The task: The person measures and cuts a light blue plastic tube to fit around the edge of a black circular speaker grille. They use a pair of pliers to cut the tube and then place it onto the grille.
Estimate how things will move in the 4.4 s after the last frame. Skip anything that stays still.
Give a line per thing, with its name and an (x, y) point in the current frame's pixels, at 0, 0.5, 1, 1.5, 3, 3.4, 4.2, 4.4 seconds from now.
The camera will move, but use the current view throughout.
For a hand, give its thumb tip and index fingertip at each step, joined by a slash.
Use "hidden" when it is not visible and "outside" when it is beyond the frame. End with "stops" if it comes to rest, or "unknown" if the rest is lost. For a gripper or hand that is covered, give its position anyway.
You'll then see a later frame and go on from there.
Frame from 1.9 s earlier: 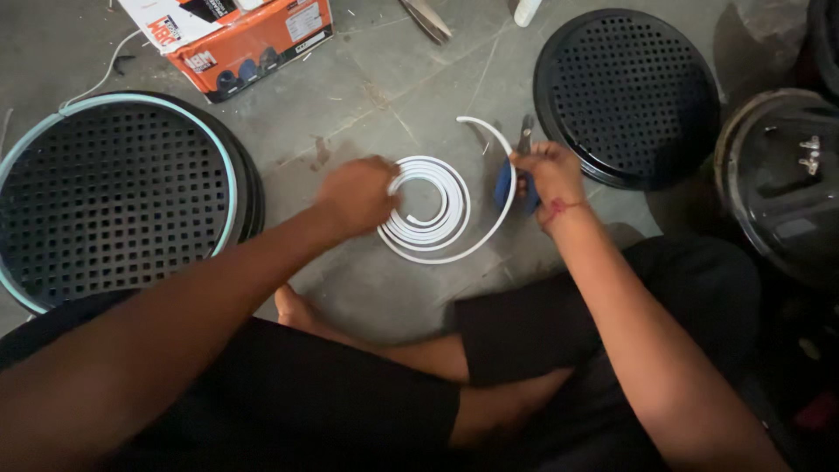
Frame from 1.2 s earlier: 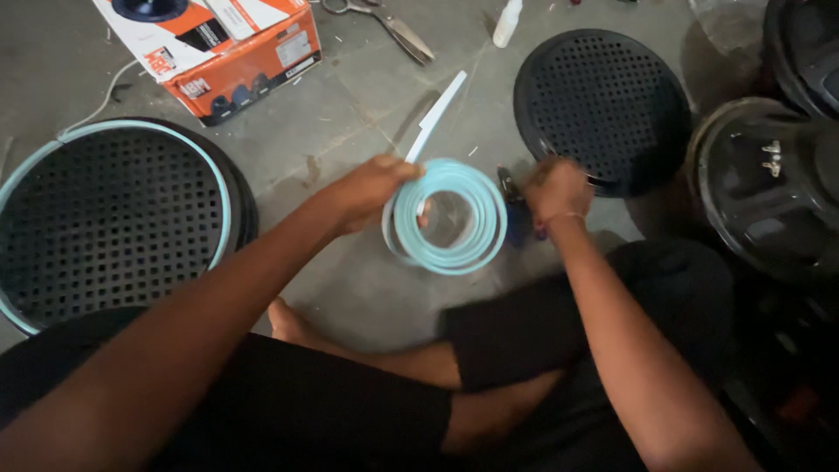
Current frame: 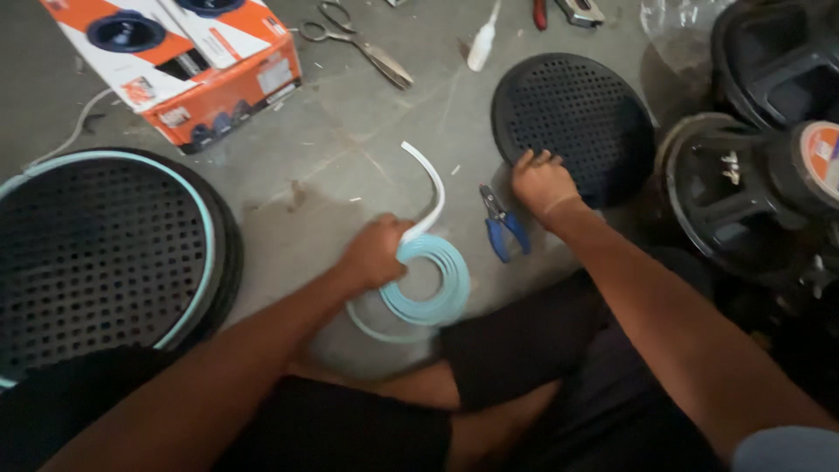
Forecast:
light blue plastic tube: (422, 273) (411, 279) (381, 304) (373, 322) (394, 328) (402, 297) (403, 244) (406, 217)
black round speaker grille: (574, 128) (618, 48) (430, 134) (346, 180) (374, 230) (364, 221) stops
left hand: (401, 270)/(413, 236) (368, 232)/(383, 219) (293, 227)/(279, 204) (310, 247)/(311, 220) (325, 215)/(316, 214) (304, 183)/(301, 172) (130, 135)/(114, 109) (107, 158)/(94, 140)
right hand: (549, 197)/(531, 150) (583, 94)/(612, 35) (494, 149)/(479, 117) (324, 261)/(319, 232) (423, 210)/(433, 178) (436, 194)/(434, 192) (561, 174)/(566, 155) (623, 160)/(613, 148)

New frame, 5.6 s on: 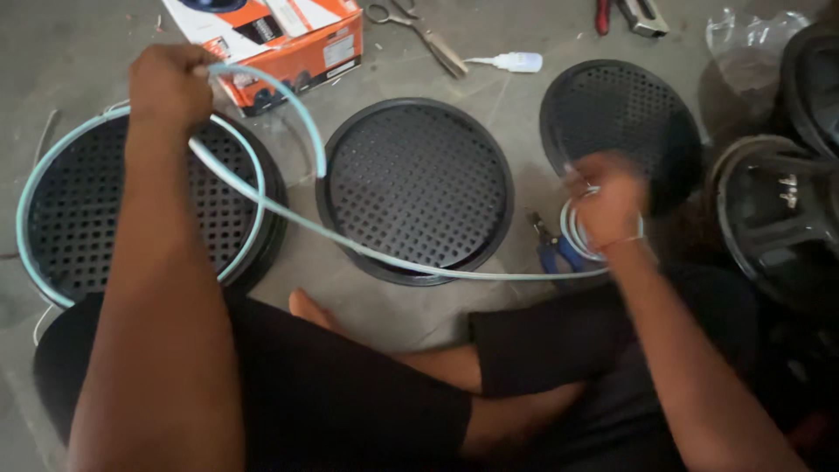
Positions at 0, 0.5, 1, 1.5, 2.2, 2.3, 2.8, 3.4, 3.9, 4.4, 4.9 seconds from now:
light blue plastic tube: (413, 267) (419, 289) (445, 290) (450, 290) (454, 291) (457, 292) (453, 286) (468, 248) (469, 248) (480, 238) (482, 243)
left hand: (196, 74)/(211, 61) (289, 88)/(296, 67) (310, 162)/(308, 164) (326, 158)/(338, 130) (320, 162)/(334, 132) (321, 164)/(335, 131) (315, 174)/(338, 140) (320, 173)/(339, 138) (314, 173)/(336, 132) stops
right hand: (564, 173)/(575, 170) (452, 267)/(449, 260) (442, 127)/(452, 109) (474, 120)/(465, 112) (479, 124)/(462, 112) (480, 125)/(463, 113) (476, 208)/(479, 202) (547, 249)/(525, 250) (510, 224)/(485, 223) (514, 224)/(505, 221) (492, 225)/(495, 221)

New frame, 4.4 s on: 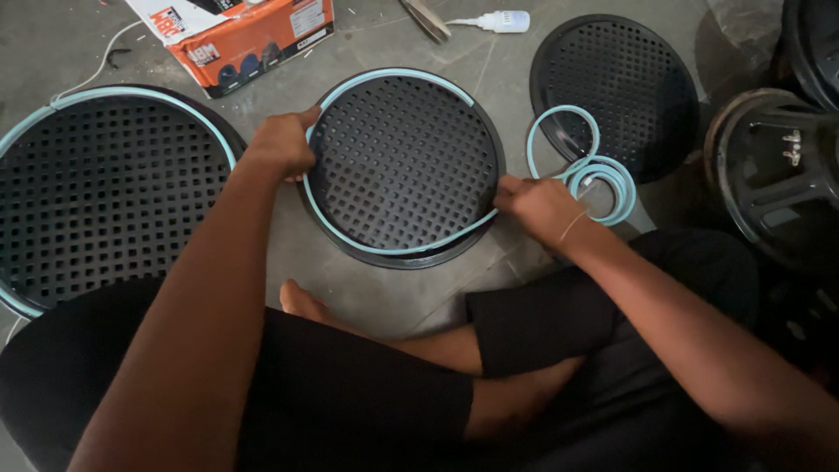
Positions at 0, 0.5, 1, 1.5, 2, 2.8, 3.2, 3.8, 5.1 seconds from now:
light blue plastic tube: (478, 223) (480, 227) (485, 216) (441, 281) (462, 267) (466, 263) (467, 264) (458, 242) (473, 251)
left hand: (297, 158)/(319, 108) (302, 157)/(322, 107) (306, 155)/(321, 103) (304, 131)/(303, 88) (296, 172)/(295, 173) (303, 143)/(312, 118) (304, 149)/(311, 117) (294, 144)/(294, 124) (312, 185)/(309, 148)
right hand: (514, 207)/(504, 204) (490, 208)/(493, 204) (533, 197)/(526, 183) (460, 283)/(448, 271) (483, 90)/(492, 84) (501, 162)/(507, 138) (504, 177)/(505, 155) (508, 203)/(514, 184) (497, 191)/(499, 165)

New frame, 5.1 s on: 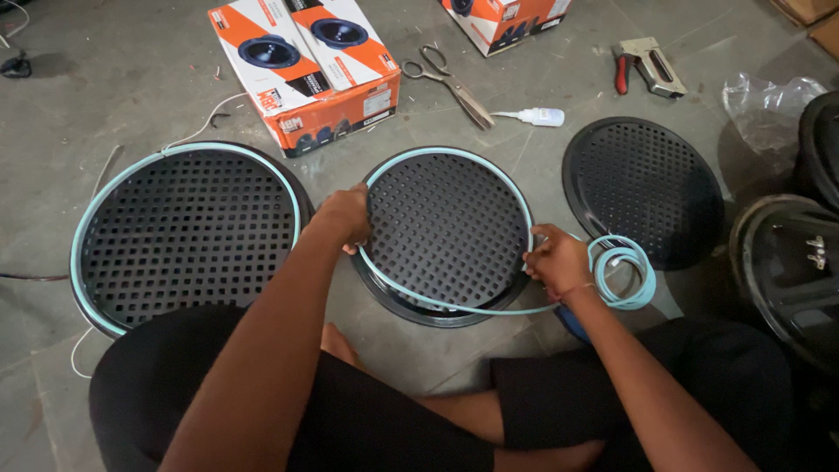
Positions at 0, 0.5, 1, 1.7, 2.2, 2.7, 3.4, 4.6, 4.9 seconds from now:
light blue plastic tube: (498, 312) (499, 314) (497, 311) (499, 298) (488, 327) (522, 284) (540, 311) (567, 277) (515, 215)
left hand: (358, 237)/(360, 204) (365, 252)/(360, 199) (357, 250)/(356, 207) (352, 247)/(352, 187) (356, 230)/(354, 201) (375, 203)/(374, 185) (550, 283)/(542, 283) (574, 311)/(556, 317) (457, 203)/(456, 188)
right hand: (524, 257)/(528, 234) (532, 252)/(532, 233) (558, 307)/(541, 300) (546, 289)/(542, 288) (509, 337)/(492, 319) (480, 336)/(467, 328) (624, 263)/(623, 247) (667, 195)/(666, 187) (591, 257)/(588, 262)

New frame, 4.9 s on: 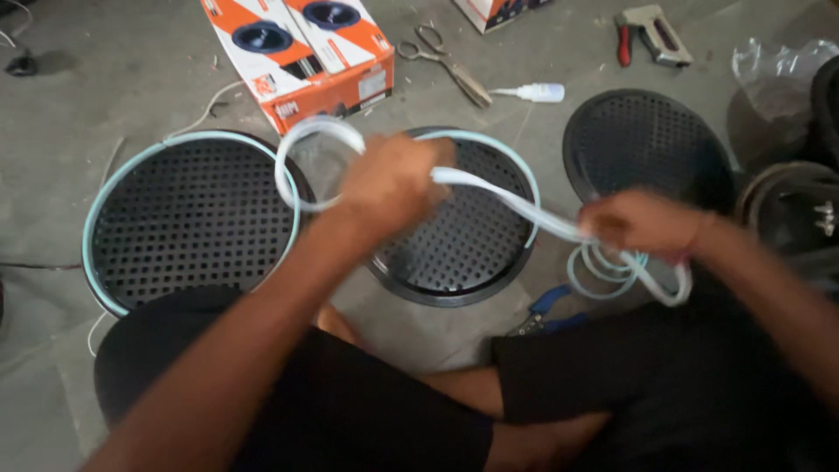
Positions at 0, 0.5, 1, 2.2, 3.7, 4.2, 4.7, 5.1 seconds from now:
light blue plastic tube: (505, 197) (533, 39) (533, 61) (583, 144) (586, 73) (452, 222) (495, 230) (500, 285)
left hand: (444, 186)/(443, 172) (290, 21)/(256, 26) (239, 24)/outside outside/(419, 24) unknown
right hand: (585, 236)/(583, 241) (717, 184)/(711, 195) (738, 149)/(740, 147) (580, 179)/(561, 156) (632, 121)/(615, 124) (505, 222)/(501, 207) (534, 82)/(532, 71) (522, 186)/(515, 172)

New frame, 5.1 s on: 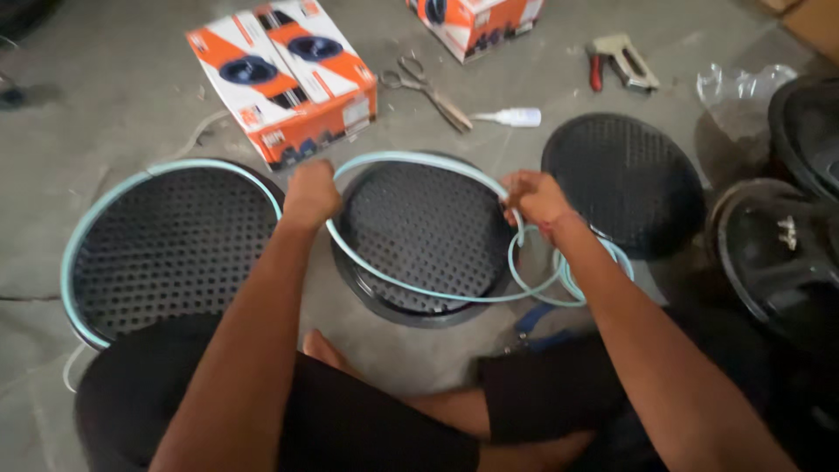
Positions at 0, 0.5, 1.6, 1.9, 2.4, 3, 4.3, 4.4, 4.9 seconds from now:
light blue plastic tube: (488, 299) (487, 314) (495, 329) (492, 324) (496, 321) (504, 287) (502, 296) (504, 293) (501, 288)
left hand: (326, 190)/(327, 178) (335, 218)/(335, 201) (333, 233)/(337, 187) (329, 235)/(337, 188) (330, 235)/(337, 188) (333, 232)/(339, 190) (345, 194)/(340, 192) (327, 211)/(322, 208) (327, 228)/(320, 222)
right hand: (506, 200)/(498, 186) (499, 199)/(495, 183) (613, 238)/(598, 229) (622, 233)/(599, 220) (600, 229)/(601, 204) (602, 207)/(599, 208) (579, 218)/(592, 209) (580, 219)/(592, 209) (589, 215)/(604, 204)

